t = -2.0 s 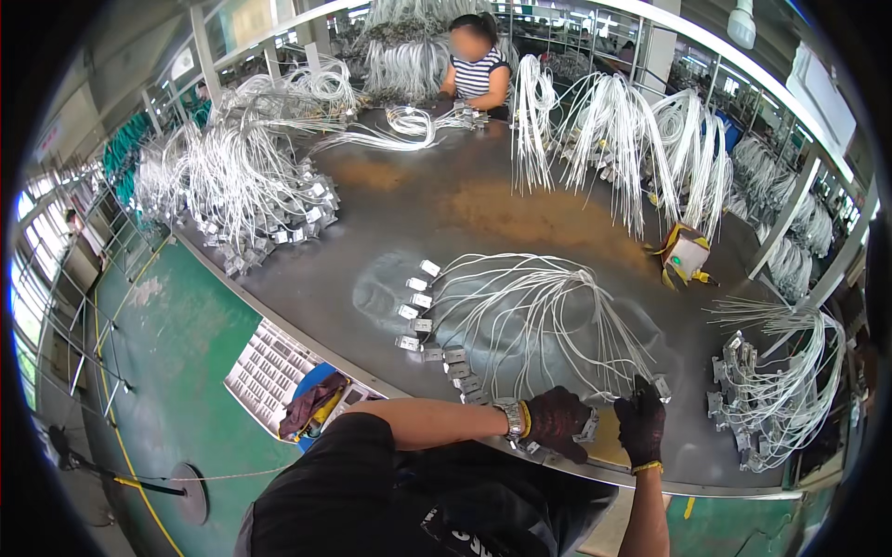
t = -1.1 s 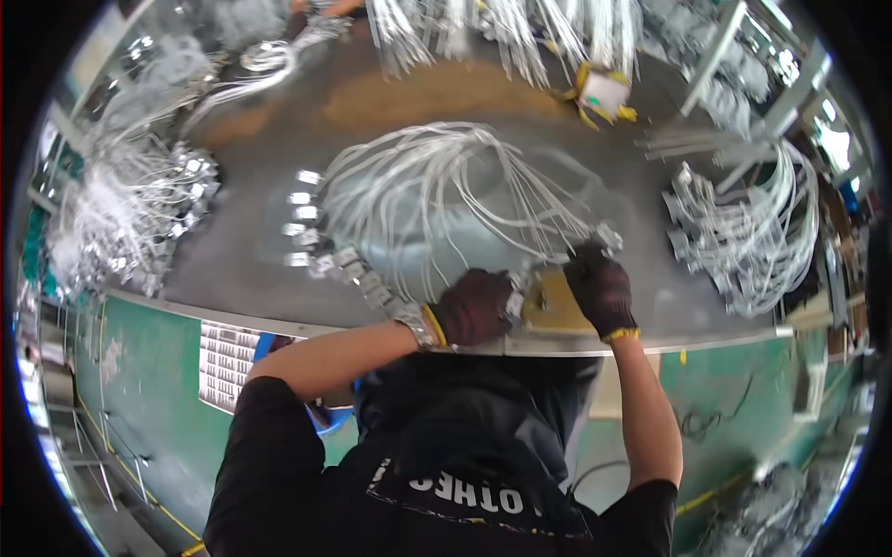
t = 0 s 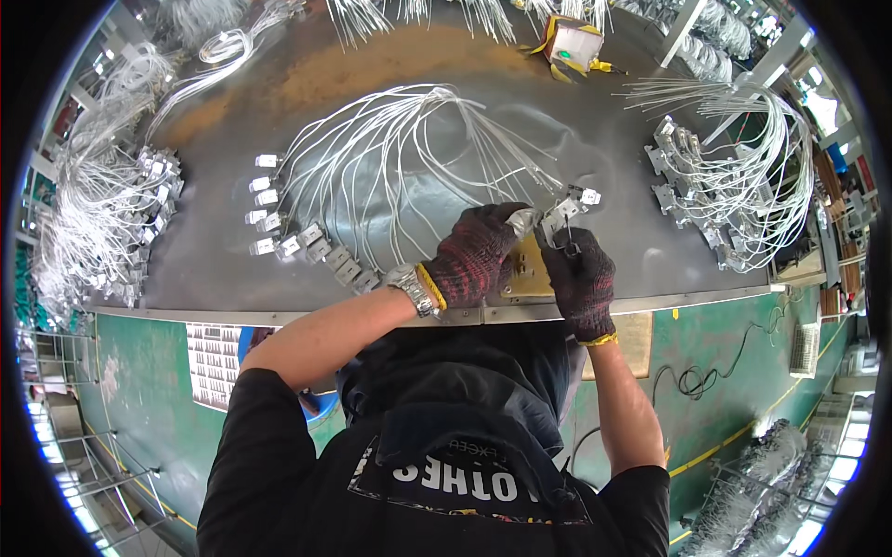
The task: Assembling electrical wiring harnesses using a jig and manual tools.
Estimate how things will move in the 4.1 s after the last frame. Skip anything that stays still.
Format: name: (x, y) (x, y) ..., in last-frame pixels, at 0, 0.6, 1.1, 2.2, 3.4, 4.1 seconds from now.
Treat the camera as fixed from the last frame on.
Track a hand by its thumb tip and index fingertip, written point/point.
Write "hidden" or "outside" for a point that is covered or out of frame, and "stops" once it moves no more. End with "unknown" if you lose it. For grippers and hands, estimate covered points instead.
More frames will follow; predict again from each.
thin metal hand tool: (570, 241) (566, 253) (563, 260) (562, 254) (561, 283) (563, 277)
left hand: (510, 255)/(531, 209) (513, 269)/(527, 234) (531, 278)/(535, 244) (548, 268)/(538, 240) (536, 277)/(543, 256) (538, 280)/(541, 255)
right hand: (544, 253)/(555, 239) (541, 270)/(548, 267) (546, 279)/(550, 269) (545, 275)/(551, 268) (568, 308)/(565, 283) (572, 300)/(569, 273)

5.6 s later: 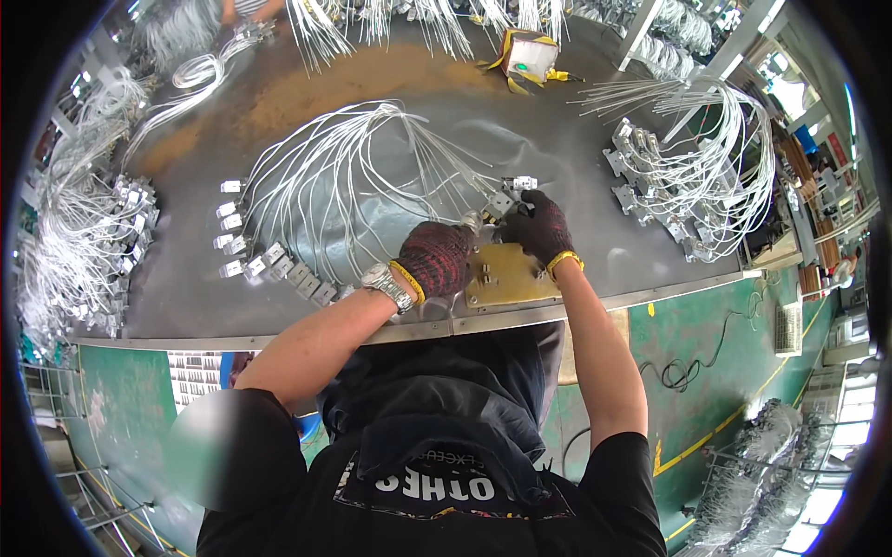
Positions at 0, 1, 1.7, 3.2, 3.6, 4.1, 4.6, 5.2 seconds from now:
white wire bundle with metal brackets: (348, 174) (349, 184) (332, 179) (320, 181) (350, 181) (349, 179) (348, 177) (358, 179)
thin metal hand tool: (513, 206) (531, 254) (532, 262) (523, 266) (521, 286) (519, 280) (550, 282) (523, 241)
left hand: (464, 271)/(458, 251) (463, 282)/(472, 262) (486, 298)/(478, 277) (495, 282)/(492, 267) (495, 284)/(500, 262) (498, 276)/(500, 261) (501, 286)/(499, 264) (474, 317)/(465, 285)
right hand: (509, 218)/(516, 205) (510, 270)/(510, 271) (515, 280)/(518, 280) (531, 297)/(527, 275) (534, 304)/(528, 282) (530, 294)/(526, 277) (537, 293)/(537, 271) (529, 242)/(526, 252)

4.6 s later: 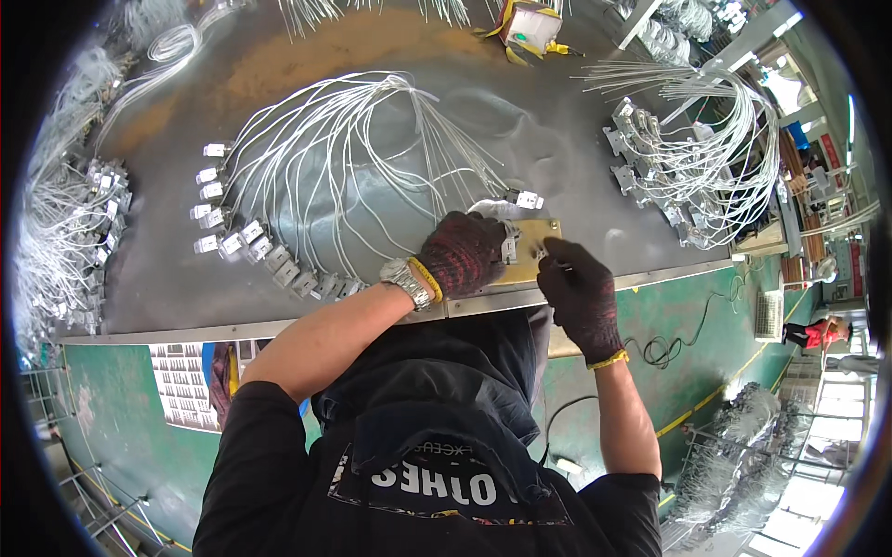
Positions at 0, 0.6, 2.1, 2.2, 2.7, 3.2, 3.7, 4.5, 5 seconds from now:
thin metal hand tool: (555, 262) (526, 217) (533, 228) (530, 234) (506, 250) (523, 261) (520, 266) (525, 265) (529, 285)
left hand: (502, 264)/(500, 240) (474, 297)/(464, 262) (478, 274)/(496, 226) (478, 270)/(493, 230) (501, 256)/(499, 230) (494, 262)/(500, 239) (492, 265)/(505, 242) (496, 267)/(507, 239) (496, 268)/(505, 234)
right hand: (542, 272)/(541, 250) (532, 219)/(528, 229) (511, 249)/(513, 244) (508, 254)/(512, 248) (496, 266)/(501, 253) (515, 277)/(518, 255) (536, 290)/(528, 267) (535, 281)/(532, 264) (522, 314)/(527, 292)

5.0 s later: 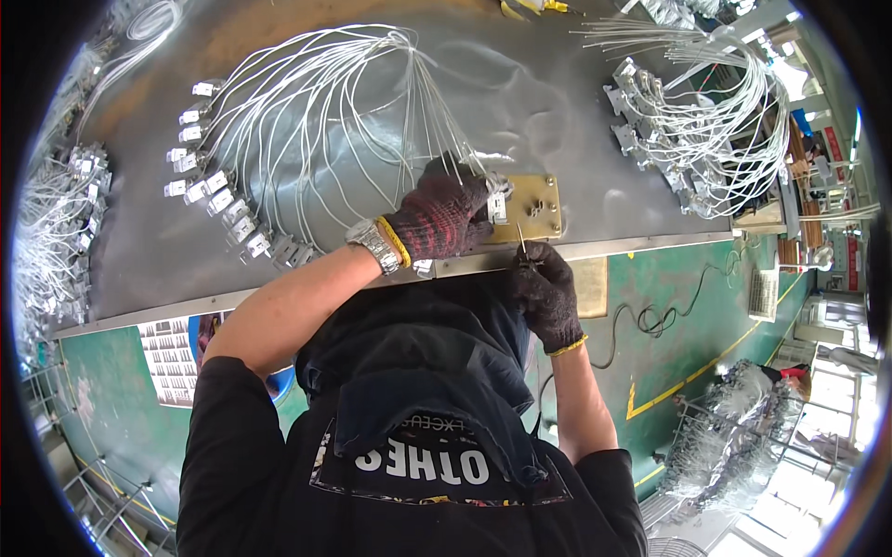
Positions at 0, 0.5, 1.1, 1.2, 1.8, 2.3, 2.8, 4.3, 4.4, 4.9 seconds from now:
white wire bundle with metal brackets: (318, 111) (318, 107) (351, 104) (347, 95) (317, 117) (328, 100) (138, 97) hidden hidden hidden
white wire bundle with metal brackets: (676, 109) (676, 109) (676, 109) (676, 109) (676, 109) (676, 109) (676, 109) (675, 86) (673, 80) (537, 58)
thin metal hand tool: (523, 245) (492, 263) (489, 284) (486, 282) (465, 281) (467, 279) (468, 277) (310, 118) (312, 117) (494, 74)
left hand: (487, 227)/(498, 191) (473, 231)/(484, 187) (452, 174)/(463, 129) (432, 135)/(436, 98) (341, 84)/(308, 52) (340, 47)/(311, 20) unknown
right hand: (515, 276)/(521, 253) (508, 281)/(479, 273) (498, 297)/(471, 296) (495, 297)/(467, 294) (475, 294)/(451, 295) (465, 318)/(464, 304) (475, 308)/(475, 307) (705, 104)/(729, 88) (698, 96)/(718, 79) (597, 94)/(593, 50)

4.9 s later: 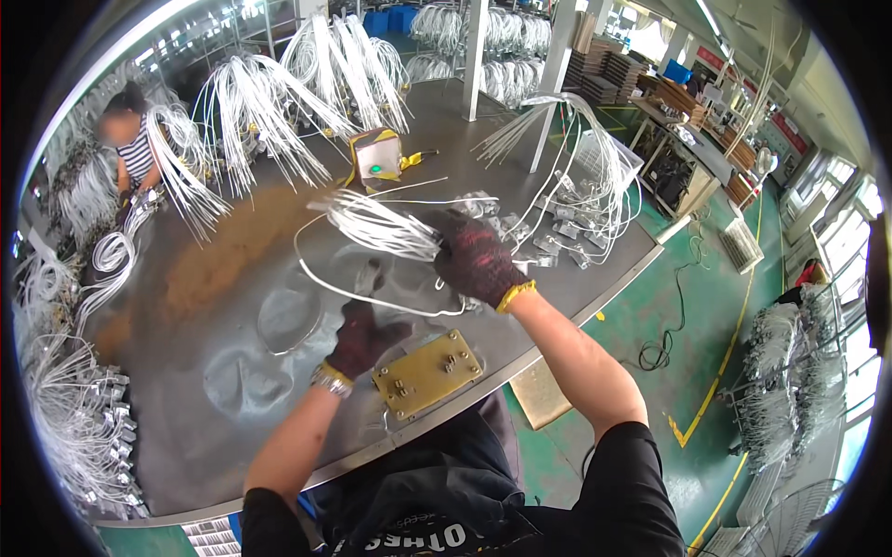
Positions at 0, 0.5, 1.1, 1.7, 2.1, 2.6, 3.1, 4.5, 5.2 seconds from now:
white wire bundle with metal brackets: (404, 237) (386, 271) (322, 320) (287, 311) (244, 326) (264, 345) (280, 337) (354, 288) (303, 301)
white wire bundle with metal brackets: (592, 188) (592, 188) (570, 186) (555, 221) (556, 216) (554, 211) (557, 204) stops
thin metal hand tool: (374, 276) (364, 225) (260, 265) (210, 270) (163, 303) (193, 285) (240, 266) (496, 320) (500, 324)
left hand: (415, 330)/(380, 273) (375, 262)/(376, 242) (275, 294)/(279, 277) (220, 284)/(221, 261) (157, 305)/(166, 290) (185, 300)/(190, 281) (233, 285)/(237, 261) (291, 210)/(305, 186) (345, 366)/(314, 326)
right hand: (446, 253)/(427, 218) (508, 236)/(496, 197) (561, 170)/(550, 158) (571, 137)/(565, 128) (589, 135)/(583, 125) (576, 133)/(570, 121) (465, 243)/(452, 230) (486, 332)/(488, 325) (488, 336)/(495, 316)

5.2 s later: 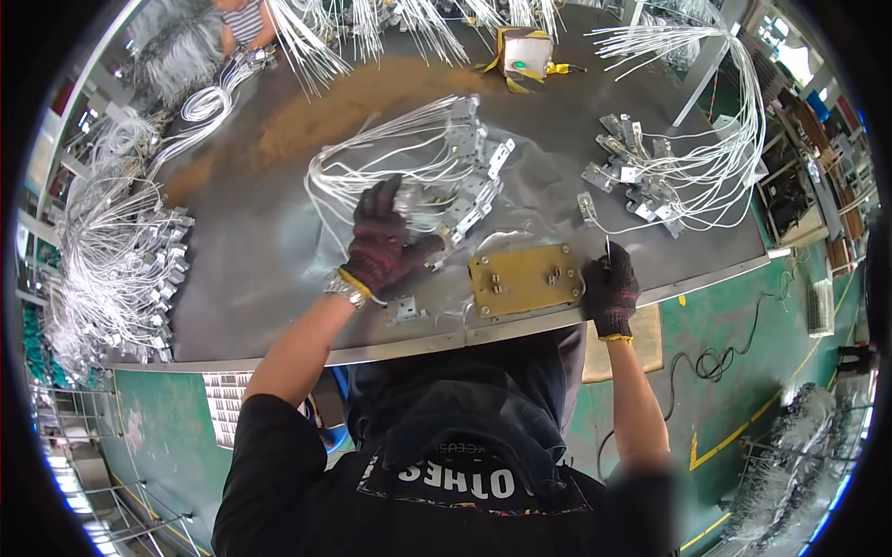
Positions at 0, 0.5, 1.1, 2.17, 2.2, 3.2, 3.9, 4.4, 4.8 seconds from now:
white wire bundle with metal brackets: (411, 167) (480, 144) (467, 153) (468, 158) stops
thin metal hand tool: (608, 256) (603, 253) (519, 289) (550, 261) (547, 261) (540, 296) (533, 290) (544, 297) (538, 292)
left hand: (438, 244)/(418, 193) (539, 216)/(514, 168) (474, 312)/(474, 270) (514, 295)/(509, 259) (513, 295)/(508, 259) (523, 293)/(525, 266) stops
right hand: (592, 264)/(605, 246) (591, 264)/(600, 249) (502, 307)/(502, 290) (525, 278)/(531, 273) (523, 279)/(528, 274) (543, 314)/(540, 282) (544, 304)/(542, 290) (552, 310)/(552, 294) (551, 304)/(552, 291)

